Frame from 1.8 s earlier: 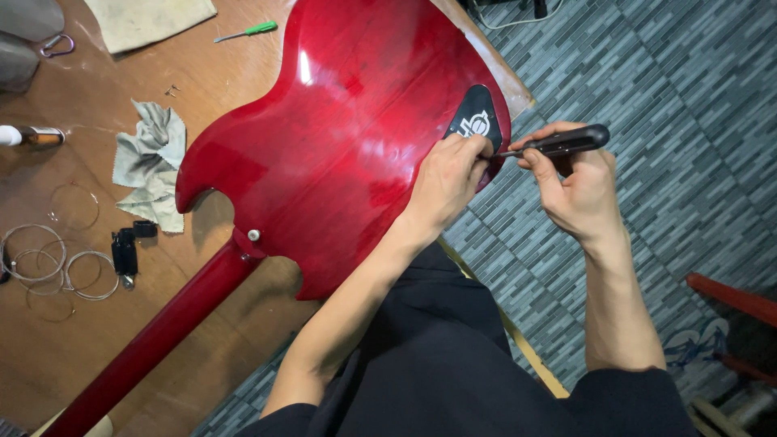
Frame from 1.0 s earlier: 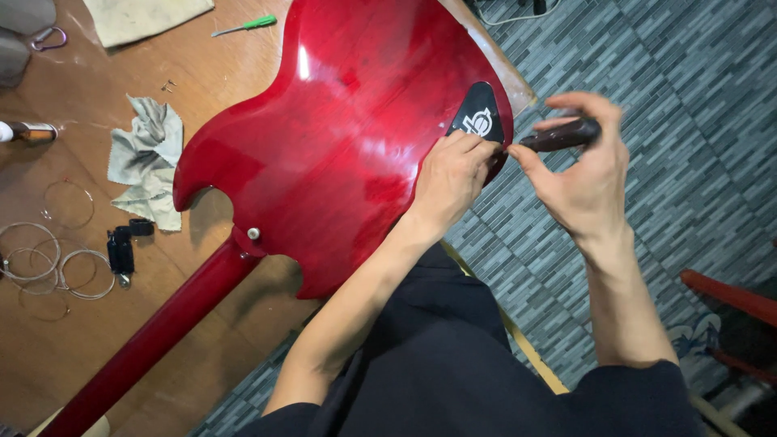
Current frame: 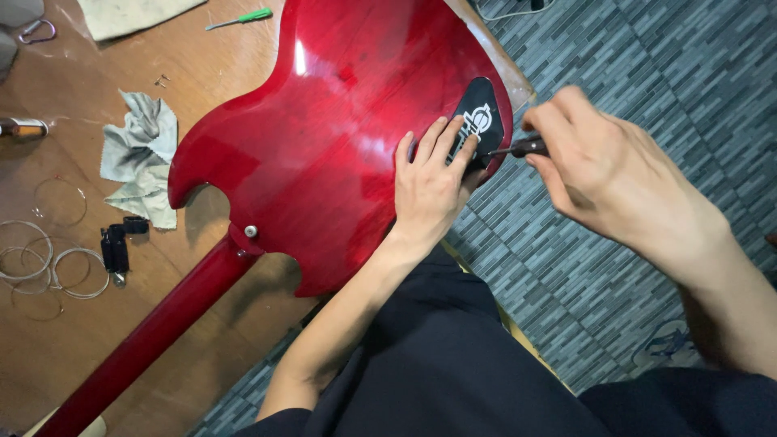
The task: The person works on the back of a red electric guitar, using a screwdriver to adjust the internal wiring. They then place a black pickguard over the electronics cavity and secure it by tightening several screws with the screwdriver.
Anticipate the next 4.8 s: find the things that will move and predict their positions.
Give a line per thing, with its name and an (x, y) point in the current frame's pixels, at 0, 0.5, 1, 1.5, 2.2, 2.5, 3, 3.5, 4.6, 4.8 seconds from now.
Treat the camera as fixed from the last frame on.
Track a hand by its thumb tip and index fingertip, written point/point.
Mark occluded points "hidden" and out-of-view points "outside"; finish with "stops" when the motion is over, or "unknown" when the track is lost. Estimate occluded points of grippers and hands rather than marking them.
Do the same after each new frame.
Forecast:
left hand: (485, 166)/(473, 138) (482, 166)/(474, 137) (482, 166)/(472, 138) (481, 166)/(473, 138) (483, 163)/(473, 139) (484, 165)/(474, 137) (483, 164)/(472, 138) (482, 166)/(474, 139) (482, 194)/(465, 148) (472, 193)/(465, 147)
right hand: (534, 152)/(537, 133) (530, 159)/(532, 132) (513, 151)/(561, 149) (494, 165)/(543, 126) (506, 144)/(565, 146) (509, 146)/(559, 149) (508, 156)/(569, 155) (529, 155)/(530, 138) (527, 152)/(541, 140) (534, 147)/(546, 135)

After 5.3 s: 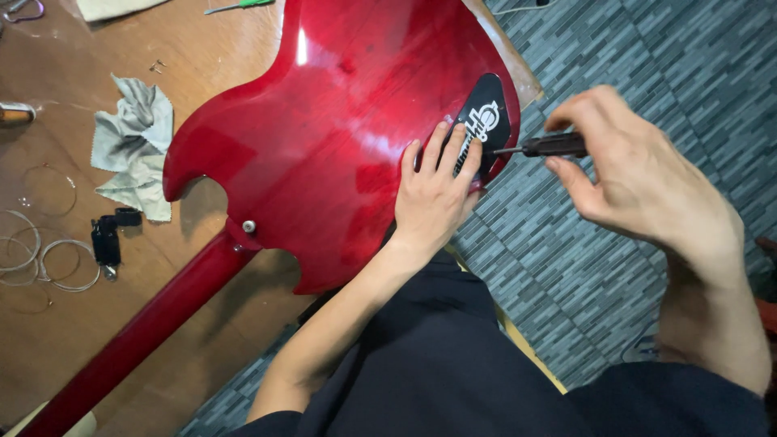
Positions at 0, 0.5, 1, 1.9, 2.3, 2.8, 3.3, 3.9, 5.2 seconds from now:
black-handled screwdriver: (549, 146) (534, 150) (540, 147) (523, 93) (509, 100) (481, 110) (484, 110) (490, 113) (490, 113)
small metal screw: (493, 152) (492, 152) hidden hidden hidden hidden hidden hidden (459, 119)
left hand: (473, 187)/(476, 143) (470, 187)/(475, 145) (500, 155)/(504, 139) (468, 116)/(473, 113) (469, 118)/(471, 111) (477, 120)/(481, 116) (474, 121)/(482, 108) (481, 122)/(478, 122) (379, 102)/(390, 91)
right hand: (548, 163)/(550, 125) (538, 158)/(551, 148) (524, 154)/(565, 155) (508, 94)/(530, 68) (503, 112)/(507, 73) (486, 118)/(499, 113) (496, 120)/(503, 102) (490, 122)/(518, 109) (489, 133)/(483, 106)

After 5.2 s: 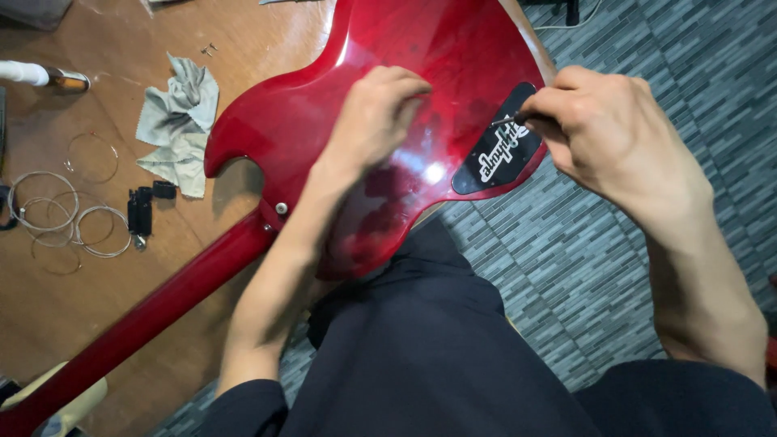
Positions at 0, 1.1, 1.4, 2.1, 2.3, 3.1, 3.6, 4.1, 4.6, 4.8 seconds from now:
black-handled screwdriver: (529, 118) (545, 105) (578, 130) (576, 170) (580, 170) (553, 151) (543, 152) (556, 135) (532, 151) (520, 157)
left hand: (419, 100)/(430, 91) (180, 47)/(189, 47) (301, 96)/(317, 82) (470, 150)/(475, 157) (473, 151)/(475, 157) (471, 153)/(485, 113) (473, 153)/(485, 122) (471, 155)/(486, 128) (458, 154)/(480, 136) (455, 158)/(479, 137)
right hand: (526, 137)/(523, 110) (523, 115)/(542, 91) (555, 135)/(577, 118) (556, 166)/(576, 155) (560, 165)/(580, 153) (533, 150)/(556, 132) (525, 150)/(547, 130) (538, 134)/(557, 126) (499, 148)/(558, 127) (490, 154)/(536, 139)

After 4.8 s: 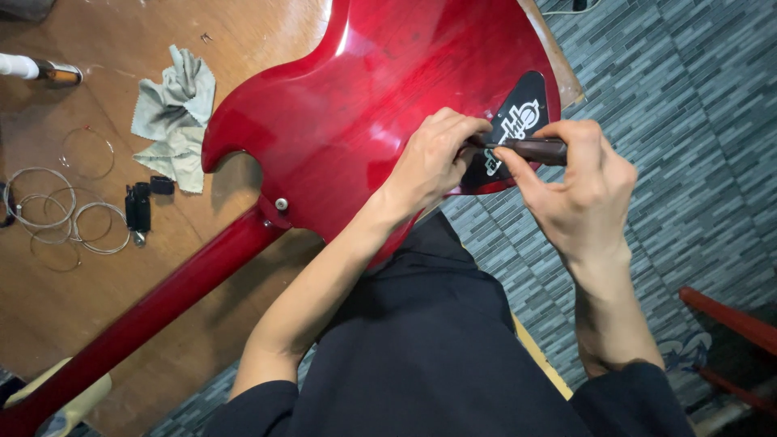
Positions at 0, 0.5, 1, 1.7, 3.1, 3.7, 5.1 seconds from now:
black-handled screwdriver: (529, 149) (532, 138) (534, 145) (530, 148) (506, 146) (505, 148) (506, 136)
left hand: (460, 150)/(485, 128) (467, 147)/(483, 130) (460, 147)/(484, 128) (476, 153)/(487, 134) (463, 138)/(481, 120) (473, 140)/(481, 125) (461, 199)/(474, 177)
right hand: (498, 146)/(547, 130) (519, 132)/(545, 120) (520, 141)/(552, 129) (520, 152)/(539, 129) (509, 161)/(520, 115) (506, 166)/(513, 120) (500, 154)/(515, 103)

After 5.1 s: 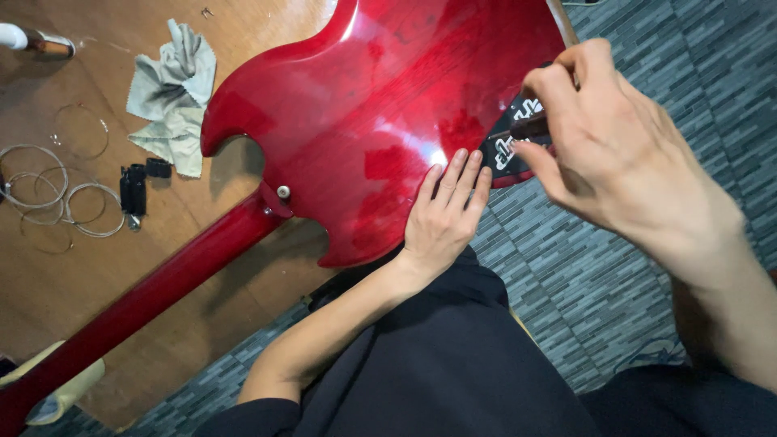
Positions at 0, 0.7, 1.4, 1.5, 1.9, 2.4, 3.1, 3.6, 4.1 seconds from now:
black-handled screwdriver: (527, 129) (525, 136) (528, 132) (532, 128) (532, 126) (534, 134) (522, 136) (516, 137) (508, 135)
right hand: (519, 147)/(540, 93) (528, 139)/(546, 123) (504, 130)/(566, 143) (509, 144)/(546, 97) (529, 141)/(544, 98) (527, 141)/(572, 138) (541, 137)/(566, 144) (575, 157)/(573, 147) (585, 150)/(539, 143)

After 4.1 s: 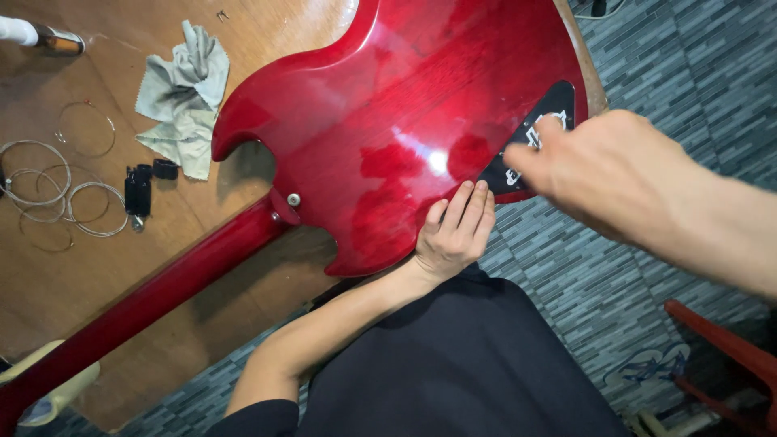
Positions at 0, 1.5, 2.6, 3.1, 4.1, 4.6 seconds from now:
black-handled screwdriver: (522, 153) (514, 156) (513, 155) (513, 156) (615, 171) (591, 208)
left hand: (486, 203)/(489, 196) (488, 193)/(488, 197) (306, 125)/(307, 109) (264, 86)/(257, 78) (208, 10)/(212, 10) (495, 120)/(509, 107)
right hand: (599, 171)/(554, 162) (562, 177)/(543, 171) (563, 171)/(556, 172) (575, 171)/(566, 187) (627, 200)/(606, 160) (593, 214)/(594, 189)

